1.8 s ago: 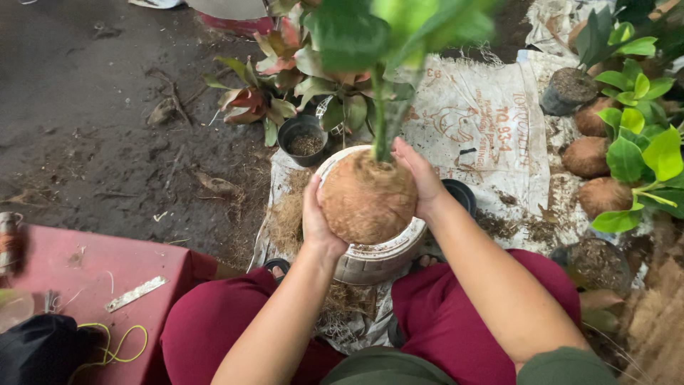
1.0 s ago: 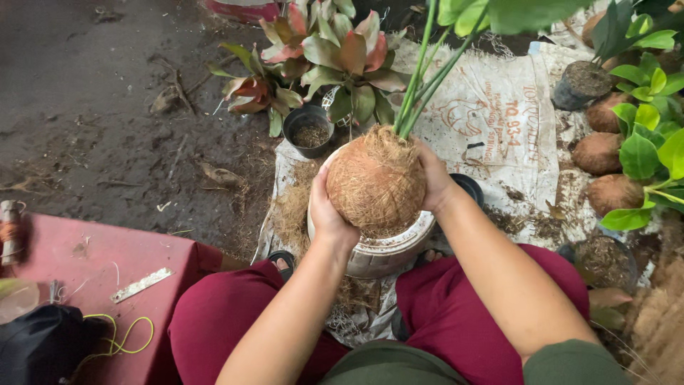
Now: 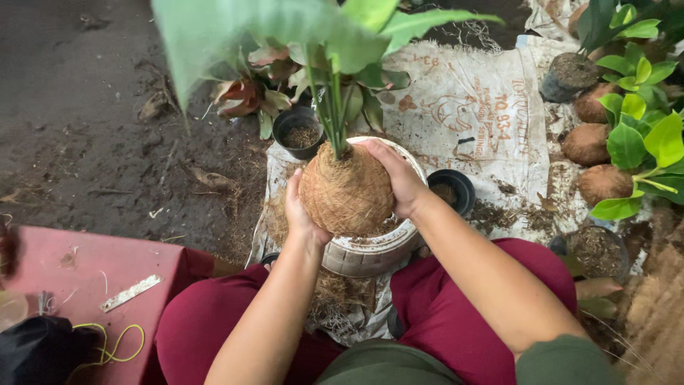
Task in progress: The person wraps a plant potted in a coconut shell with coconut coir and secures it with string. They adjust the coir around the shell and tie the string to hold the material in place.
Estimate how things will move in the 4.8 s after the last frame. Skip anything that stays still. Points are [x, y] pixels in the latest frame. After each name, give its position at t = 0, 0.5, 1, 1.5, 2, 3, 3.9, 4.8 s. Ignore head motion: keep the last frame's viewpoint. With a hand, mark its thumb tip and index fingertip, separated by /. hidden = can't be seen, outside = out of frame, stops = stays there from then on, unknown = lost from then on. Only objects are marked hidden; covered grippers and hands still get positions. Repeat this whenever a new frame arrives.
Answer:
leafy plant in coir-wrapped ball: [347, 191] [352, 190] [344, 193] [352, 193] [361, 187] [351, 191] [363, 187] [372, 174]
left hand: [297, 168]/[332, 158] [298, 170]/[336, 159] [298, 169]/[332, 160] [301, 165]/[337, 156] [312, 175]/[336, 163] [297, 185]/[324, 165] [305, 171]/[328, 159] [351, 183]/[331, 145]
right hand: [373, 143]/[352, 145] [389, 145]/[367, 130] [361, 196]/[367, 132] [412, 118]/[373, 114] [383, 139]/[359, 149] [375, 143]/[350, 145] [389, 136]/[362, 144] [404, 121]/[376, 127]

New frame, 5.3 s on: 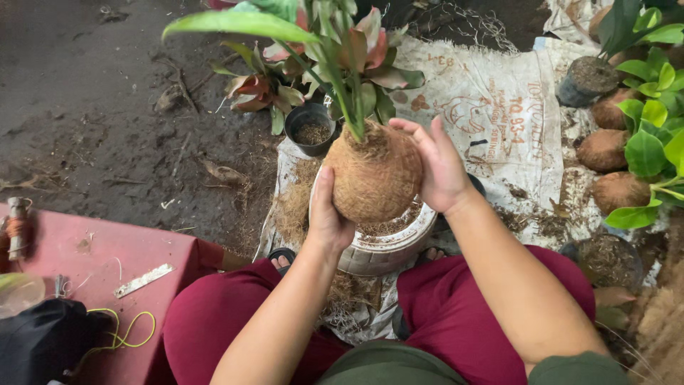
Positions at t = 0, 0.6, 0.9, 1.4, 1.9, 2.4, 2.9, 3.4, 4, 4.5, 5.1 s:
leafy plant in coir-wrapped ball: [372, 173] [371, 179] [377, 188] [375, 185] [377, 177] [376, 191] [374, 187] [374, 191] [372, 191] [377, 186] [380, 185]
left hand: [324, 170]/[342, 153] [318, 165]/[346, 155] [327, 162]/[340, 153] [320, 161]/[340, 145] [325, 170]/[335, 150] [317, 167]/[338, 151] [321, 163]/[355, 158] [323, 174]/[324, 164] [317, 170]/[326, 152] [333, 174]/[337, 158] [339, 169]/[343, 153]
right hand: [440, 119]/[393, 124] [427, 116]/[385, 120] [413, 142]/[380, 148] [420, 134]/[383, 137] [420, 135]/[389, 139] [409, 141]/[379, 147] [402, 133]/[397, 131] [400, 143]/[375, 151] [404, 149]/[377, 155] [405, 144]/[377, 148] [411, 141]/[381, 148]

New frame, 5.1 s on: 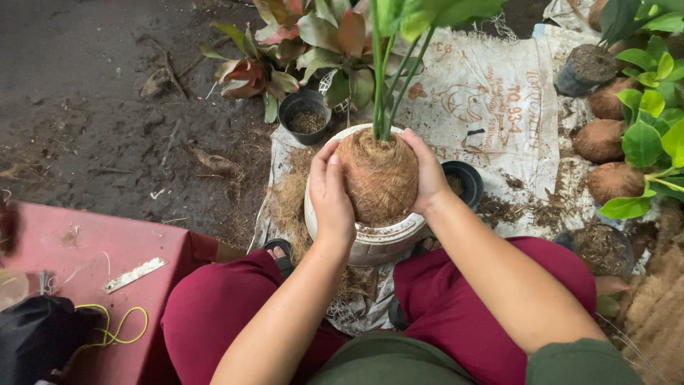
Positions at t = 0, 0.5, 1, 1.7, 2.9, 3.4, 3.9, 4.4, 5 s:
leafy plant in coir-wrapped ball: [376, 176] [370, 177] [368, 169] [364, 171] [347, 166] [355, 175] [375, 181] stops
left hand: [334, 161]/[338, 144] [336, 157]/[326, 139] [309, 162]/[324, 139] [305, 154]/[350, 142] [295, 162]/[331, 145] [298, 158]/[335, 141] [322, 161]/[352, 157] [326, 164]/[346, 150] [334, 151]/[362, 155]
right hand: [408, 131]/[377, 137] [408, 134]/[379, 134] [416, 135]/[385, 128] [423, 135]/[396, 120] [342, 244]/[341, 173] [393, 186]/[399, 140] [412, 140]/[379, 146] [406, 134]/[379, 142] [403, 130]/[375, 141]

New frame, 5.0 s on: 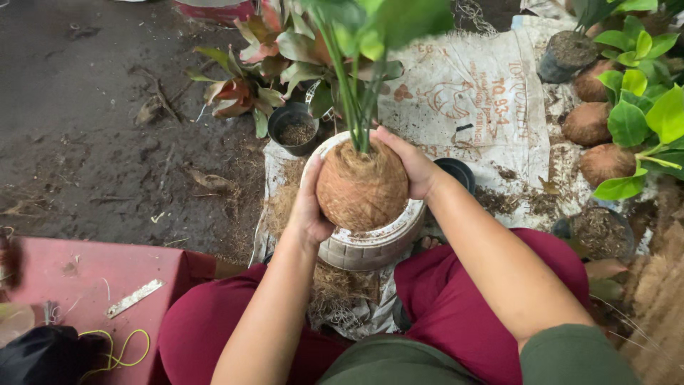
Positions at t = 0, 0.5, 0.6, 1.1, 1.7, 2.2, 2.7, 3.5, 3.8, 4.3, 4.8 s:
leafy plant in coir-wrapped ball: [362, 185] [356, 179] [354, 165] [353, 185] [329, 164] [295, 151] [293, 153] [281, 156] [287, 156] [301, 162] [338, 193]
left hand: [313, 157]/[344, 158] [300, 164]/[330, 156] [307, 163]/[322, 148] [306, 164]/[322, 156] [269, 157]/[309, 146] [232, 160]/[270, 137] [232, 164]/[273, 141] [219, 166]/[266, 141] [223, 164]/[270, 143] [236, 165]/[282, 146] [284, 171]/[324, 170]
right hand: [380, 130]/[354, 143] [381, 128]/[355, 136] [382, 123]/[356, 131] [370, 138]/[347, 147] [375, 127]/[364, 127] [333, 231]/[335, 231] [346, 202]/[348, 217] [405, 178]/[409, 166] [413, 166]/[418, 154] [350, 197]/[351, 207] [376, 117]/[379, 123]

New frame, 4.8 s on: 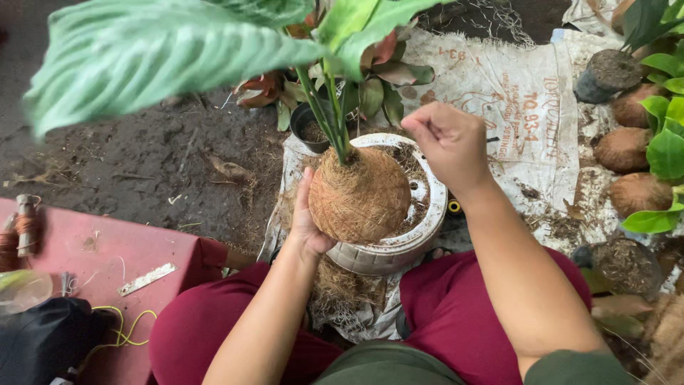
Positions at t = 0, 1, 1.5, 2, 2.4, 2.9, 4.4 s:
leafy plant in coir-wrapped ball: [358, 196] [368, 190] [327, 161] [346, 172] [361, 191] [353, 170] [344, 167]
left hand: [305, 168]/[345, 170] [303, 187]/[350, 174] [274, 175]/[309, 151] [298, 177]/[326, 162] [305, 183]/[345, 169] [302, 187]/[333, 162] [297, 192]/[325, 158]
right hand: [407, 122]/[409, 129] [369, 147]/[372, 145] [362, 216]/[359, 215] [380, 194]/[379, 191] [388, 143]/[388, 140] [381, 160]/[371, 152] [372, 182]/[376, 177]

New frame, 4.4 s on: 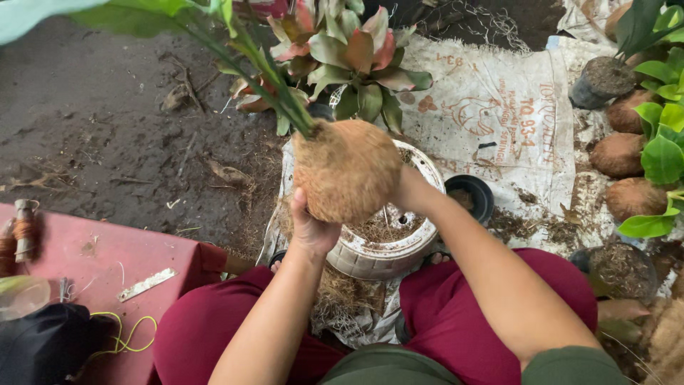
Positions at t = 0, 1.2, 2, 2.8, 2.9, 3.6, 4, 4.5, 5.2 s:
leafy plant in coir-wrapped ball: [346, 171] [367, 197] [365, 203] [363, 207] [362, 200] [353, 182] stops
left hand: [301, 195]/[327, 161] [327, 195]/[342, 180] [357, 202]/[344, 170] [359, 196]/[352, 177] [349, 186]/[344, 167] [354, 181]/[320, 170] [353, 217]/[363, 199] [359, 216]/[351, 216] [347, 217]/[341, 217]
right hand: [373, 186]/[377, 181] [390, 159]/[386, 162] [389, 177]/[385, 182] [380, 182]/[378, 189] [385, 175]/[373, 180] [355, 230]/[354, 230] [360, 229]/[360, 227] [382, 195]/[382, 194] [372, 150]/[375, 149]

